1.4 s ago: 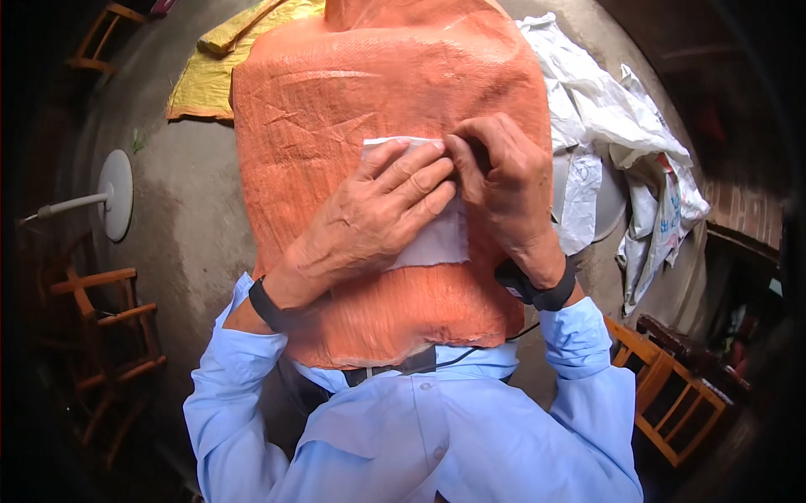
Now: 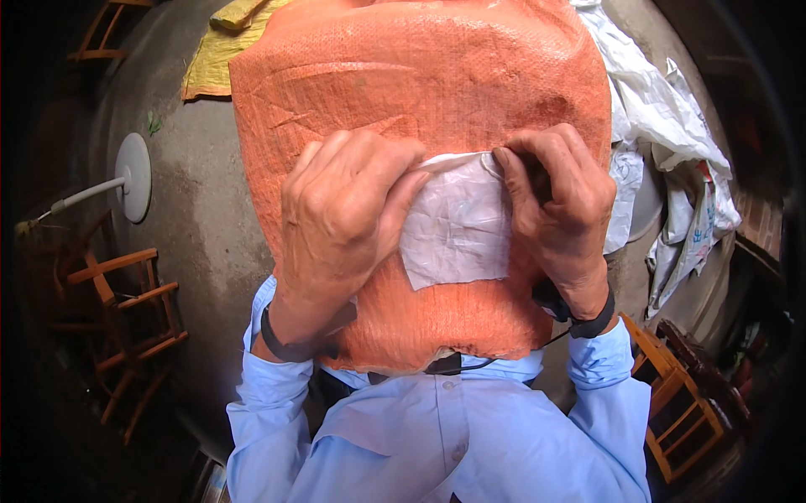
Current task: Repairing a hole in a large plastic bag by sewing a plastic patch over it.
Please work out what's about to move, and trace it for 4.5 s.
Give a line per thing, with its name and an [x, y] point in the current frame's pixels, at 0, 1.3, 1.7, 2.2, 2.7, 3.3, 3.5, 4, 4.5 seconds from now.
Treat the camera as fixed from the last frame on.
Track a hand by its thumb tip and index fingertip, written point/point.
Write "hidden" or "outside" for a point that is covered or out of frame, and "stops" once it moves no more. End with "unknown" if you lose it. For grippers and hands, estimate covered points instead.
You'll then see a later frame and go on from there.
needle with white thread: hidden hidden hidden hidden [498, 158] [497, 155] [530, 196] [671, 188] [532, 179]
left hand: [416, 174]/[413, 157] [414, 146]/[379, 163] [412, 143]/[392, 144] [435, 171]/[429, 167] [463, 165]/[435, 160] [460, 161]/[436, 158] [463, 165]/[434, 159] [460, 161]/[433, 158] [454, 155]/[433, 156]
right hand: [503, 152]/[517, 148] [505, 151]/[516, 149] [504, 149]/[516, 146] [500, 148]/[515, 147] [522, 171]/[513, 154] [521, 171]/[512, 156] [540, 158]/[536, 147] [709, 191]/[705, 162] [559, 189]/[555, 176]

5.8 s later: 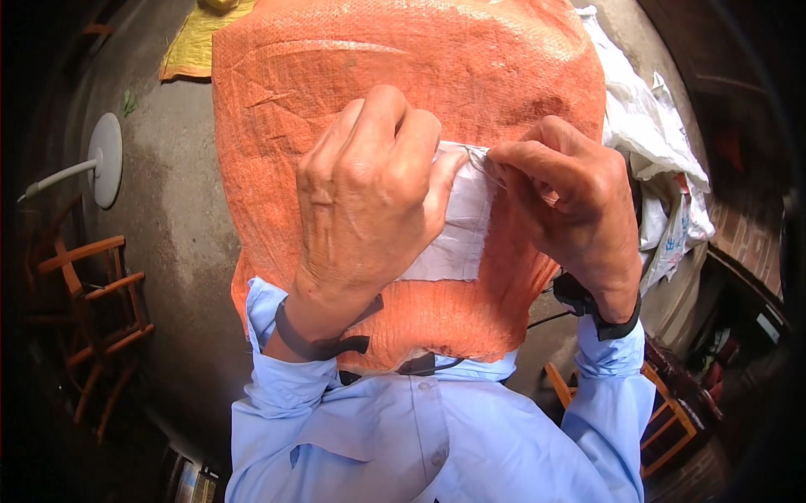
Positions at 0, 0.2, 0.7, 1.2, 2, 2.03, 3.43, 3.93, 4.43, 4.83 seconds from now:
needle with white thread: [484, 152] [481, 151] [484, 151] [477, 151] [475, 151] [474, 151] [459, 151] [467, 148] stops
left hand: [445, 163]/[421, 153] [439, 155]/[423, 151] [440, 155]/[422, 150] [441, 155]/[423, 150] [429, 148]/[424, 145] [429, 148]/[424, 145] [426, 155]/[425, 146] [430, 154]/[426, 146] [432, 152]/[427, 143] [431, 152]/[427, 134]
right hand: [517, 170]/[501, 156] [516, 164]/[501, 151] [511, 159]/[502, 146] [506, 167]/[502, 156] [502, 160]/[499, 150] [503, 160]/[499, 150] [487, 160]/[482, 147] [500, 161]/[492, 147] stops

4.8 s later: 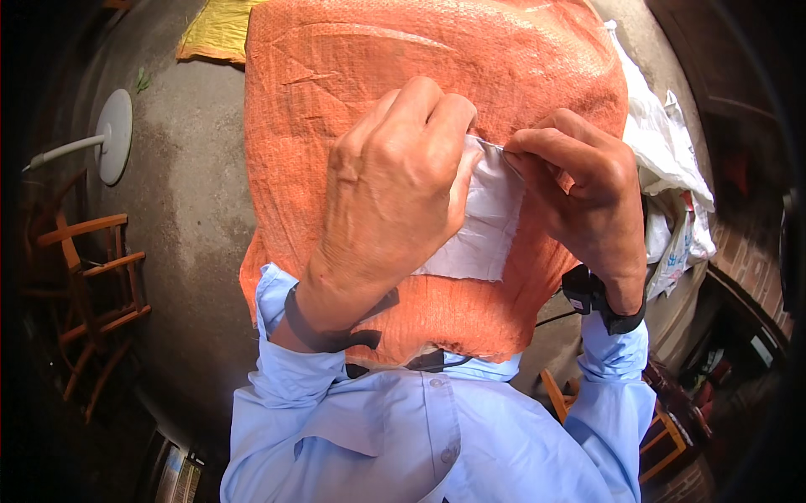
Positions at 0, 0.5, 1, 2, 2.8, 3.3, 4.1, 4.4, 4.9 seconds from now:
white square plastic patch: [472, 213] [472, 213] [472, 214] [461, 210] [455, 212] [458, 215] [458, 220] stops
needle with white thread: [496, 146] [498, 147] [489, 145] [487, 146] [485, 148] [486, 148] [475, 143] [477, 142] [461, 143]
left hand: [462, 148]/[462, 130] [462, 148]/[463, 130] [463, 149]/[462, 127] [441, 135]/[455, 124] [445, 138]/[450, 123] [448, 142]/[449, 127] [454, 147]/[458, 130] [451, 148]/[459, 132] [437, 145]/[440, 135]
right hand: [523, 162]/[519, 151] [524, 160]/[523, 145] [513, 155]/[511, 147] [515, 160]/[513, 146] [516, 162]/[512, 147] [517, 163]/[514, 149] [498, 161]/[494, 144] [500, 154]/[495, 139] [513, 165]/[505, 142]

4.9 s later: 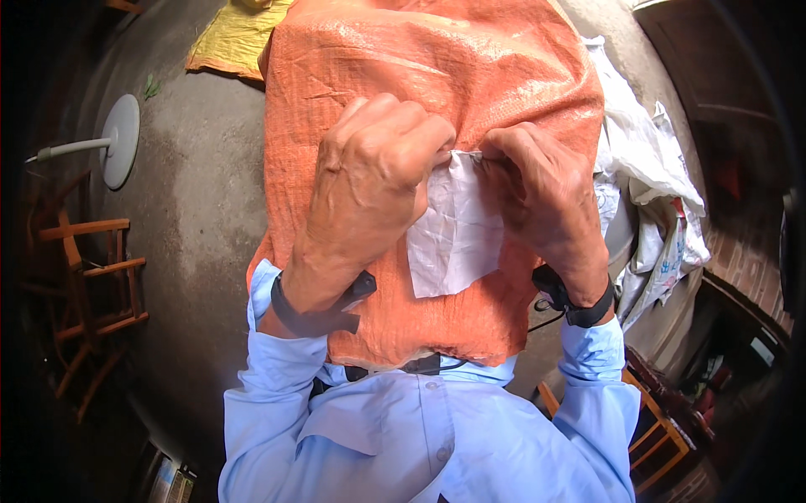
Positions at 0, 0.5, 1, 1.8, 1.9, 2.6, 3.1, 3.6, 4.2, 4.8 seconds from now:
needle with white thread: [453, 152] [395, 145] [419, 148] [373, 152] [304, 139] [113, 209] [115, 219] [152, 190] [447, 151] [425, 148]
left hand: [432, 155]/[435, 145] [379, 141]/[386, 139] [407, 154]/[407, 146] [343, 139]/[351, 123] [270, 139]/[279, 118] [104, 222]/[103, 212] [104, 233]/[104, 224] [110, 211]/[114, 191] [452, 208]/[462, 199] [415, 203]/[415, 203]
right hand: [501, 173]/[492, 151] [486, 164]/[489, 146] [485, 168]/[489, 147] [481, 174]/[489, 142] [484, 173]/[492, 140] [485, 172]/[494, 140] [492, 152]/[495, 141] [488, 153]/[503, 144] [557, 165]/[583, 165] [583, 172]/[580, 182]

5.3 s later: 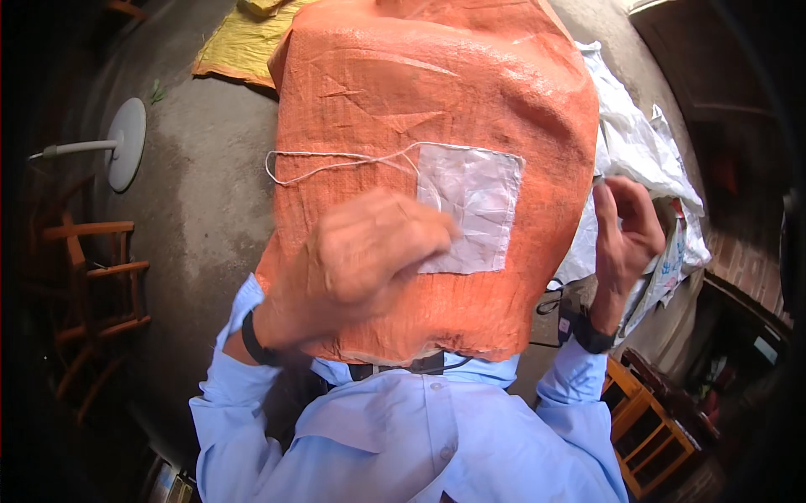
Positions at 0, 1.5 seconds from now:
needle with white thread: [438, 206] [727, 249]
left hand: [433, 256]/[433, 247] [439, 237]/[462, 211]
right hand: [589, 189]/[596, 185] [755, 276]/[758, 278]

